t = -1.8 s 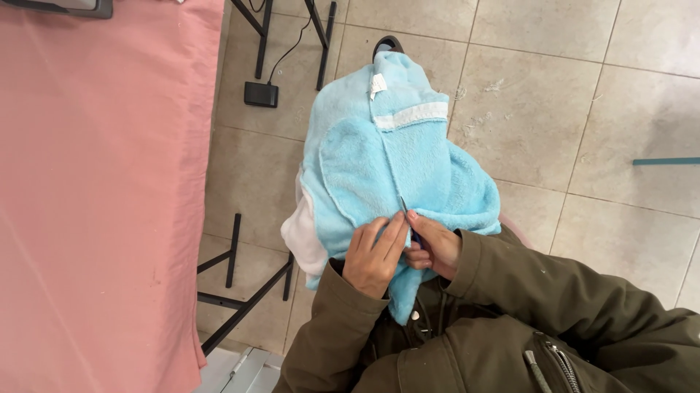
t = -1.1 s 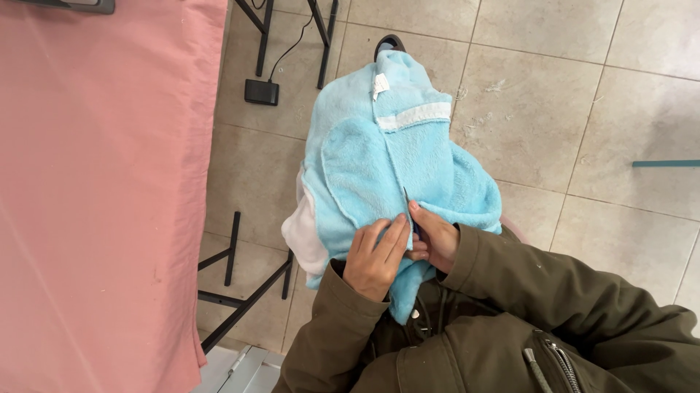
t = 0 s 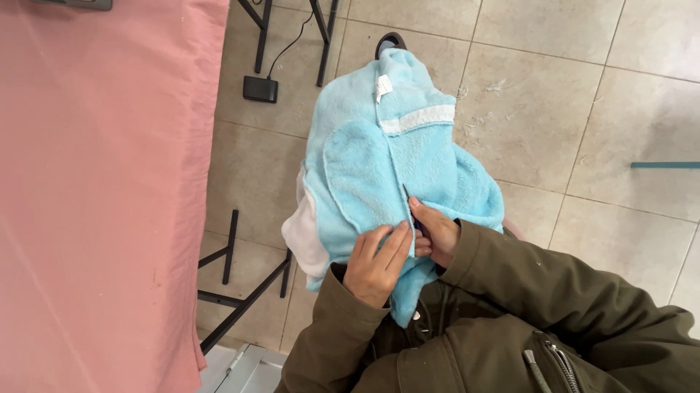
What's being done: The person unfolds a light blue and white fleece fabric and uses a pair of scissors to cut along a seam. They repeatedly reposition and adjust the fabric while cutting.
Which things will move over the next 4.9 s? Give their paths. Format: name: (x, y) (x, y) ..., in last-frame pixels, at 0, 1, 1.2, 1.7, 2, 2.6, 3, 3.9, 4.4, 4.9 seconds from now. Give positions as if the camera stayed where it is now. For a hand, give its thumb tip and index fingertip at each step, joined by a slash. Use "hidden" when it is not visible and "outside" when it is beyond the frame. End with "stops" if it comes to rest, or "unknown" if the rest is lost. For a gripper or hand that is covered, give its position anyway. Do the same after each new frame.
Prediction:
small blue-handled scissors: (415, 214) (412, 205) (411, 205) (410, 212) (408, 198) (410, 203) (412, 205) (408, 202) (419, 233) (453, 175)
left hand: (401, 245)/(407, 227) (400, 253)/(408, 236) (399, 253)/(408, 235) (398, 255)/(407, 236) (399, 259)/(410, 239) (400, 259)/(410, 239) (399, 260)/(409, 240) (397, 266)/(409, 247) (383, 265)/(391, 246) (403, 225)/(386, 177)
right hand: (413, 197)/(420, 229) (411, 189)/(414, 222) (410, 187)/(413, 218) (410, 190)/(408, 221) (407, 180)/(402, 211) (409, 183)/(406, 213) (412, 186)/(414, 218) (408, 180)/(406, 211) (412, 203)/(412, 224) (439, 185)/(442, 170)

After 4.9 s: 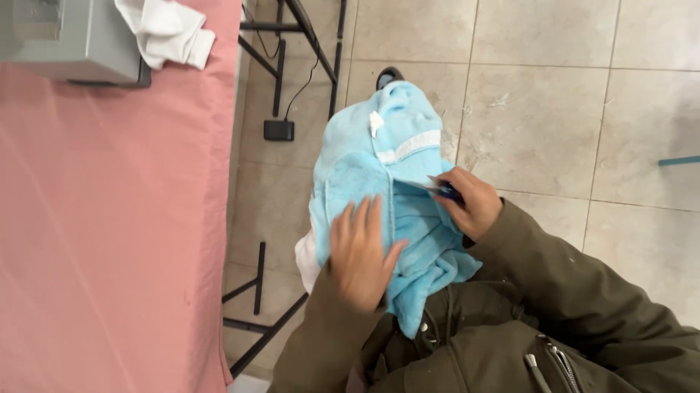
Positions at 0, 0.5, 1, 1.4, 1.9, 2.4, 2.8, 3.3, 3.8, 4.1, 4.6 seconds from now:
light blue and white fleece fabric: (388, 191) (401, 186) (397, 190) (400, 202) (392, 212) (392, 213) (383, 218) (386, 213) (383, 210) stops
small blue-handled scissors: (447, 191) (445, 115) (440, 137) (437, 153) (414, 155) (415, 161) (461, 258) (432, 263) (431, 251) (415, 229) (410, 258)
left hand: (401, 242)/(380, 198) (381, 141)/(388, 124) (395, 166)/(398, 165) (397, 214)/(403, 178) (401, 205)/(398, 196) (393, 208)/(394, 204) (376, 240)/(382, 237) (354, 247)/(363, 240) (376, 267)/(362, 230) (373, 267)/(358, 234) (361, 262)/(354, 238)
right hand: (435, 201)/(436, 187) (438, 119)/(436, 116) (425, 171)/(419, 153) (426, 176)/(418, 170) (411, 175)/(401, 165) (411, 184)/(402, 179) (446, 245)/(430, 239) (428, 271)/(420, 252) (436, 254)/(423, 245) (417, 228)/(403, 215) (402, 269)/(407, 238)

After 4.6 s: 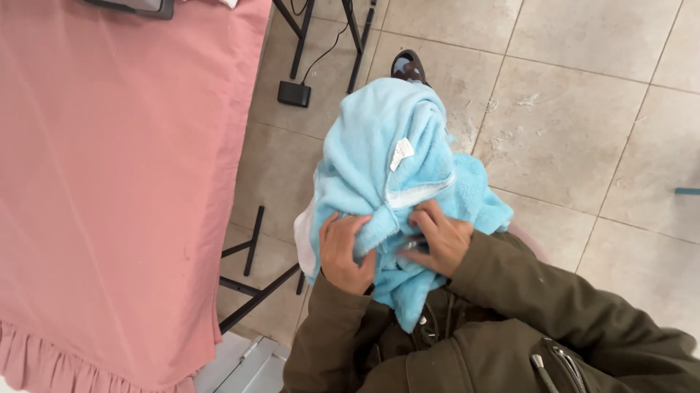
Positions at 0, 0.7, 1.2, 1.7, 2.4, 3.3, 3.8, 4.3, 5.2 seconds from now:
light blue and white fleece fabric: (396, 190) (395, 192) (398, 186) (398, 187) (397, 190) (358, 189) (352, 164) (402, 190) (401, 191)
small blue-handled scissors: (417, 243) (439, 246) (421, 272) (421, 262) (418, 267) (532, 61) outside outside (423, 285)
left hand: (367, 241)/(364, 215) (385, 229)/(390, 224) (393, 249)/(394, 241) (397, 258)/(402, 243) (390, 261)/(397, 246) (137, 137)/(157, 135) (29, 80)/(53, 69) (212, 216)/(217, 200) (387, 274)/(380, 270)
right hand: (406, 253)/(416, 223) (437, 245)/(428, 231) (419, 247)/(408, 272) (419, 241)/(418, 268) (418, 247)/(419, 272) (495, 100)/(500, 48) outside (663, 56)/(664, 67) (425, 275)/(424, 301)

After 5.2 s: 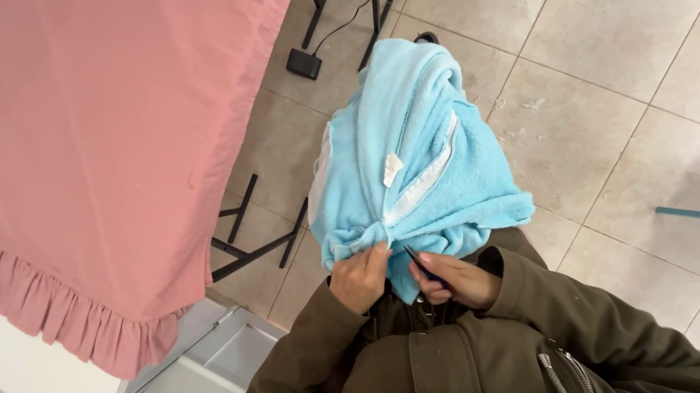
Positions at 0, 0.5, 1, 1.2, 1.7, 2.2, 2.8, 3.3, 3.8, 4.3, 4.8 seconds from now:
small blue-handled scissors: (421, 265) (409, 270) (411, 270) (412, 266) (411, 264) (425, 239) (428, 212) (439, 212) (433, 277) (433, 271) (432, 267)
left hand: (388, 251)/(383, 245) (386, 256)/(389, 245) (385, 258)/(390, 247) (386, 259)/(391, 248) (384, 259)/(389, 248) (368, 243)/(373, 243) (392, 224)/(389, 206) (415, 233)/(408, 223) (406, 249)/(410, 238) (410, 254)/(414, 241) (413, 254)/(416, 244)
right hand: (425, 255)/(420, 281) (408, 249)/(403, 272) (409, 250)/(403, 273) (411, 246)/(405, 269) (411, 247)/(409, 269) (403, 259)/(409, 244) (431, 213)/(416, 198) (432, 220)/(422, 203) (435, 262)/(431, 290) (432, 253)/(433, 284) (433, 251)/(435, 281)

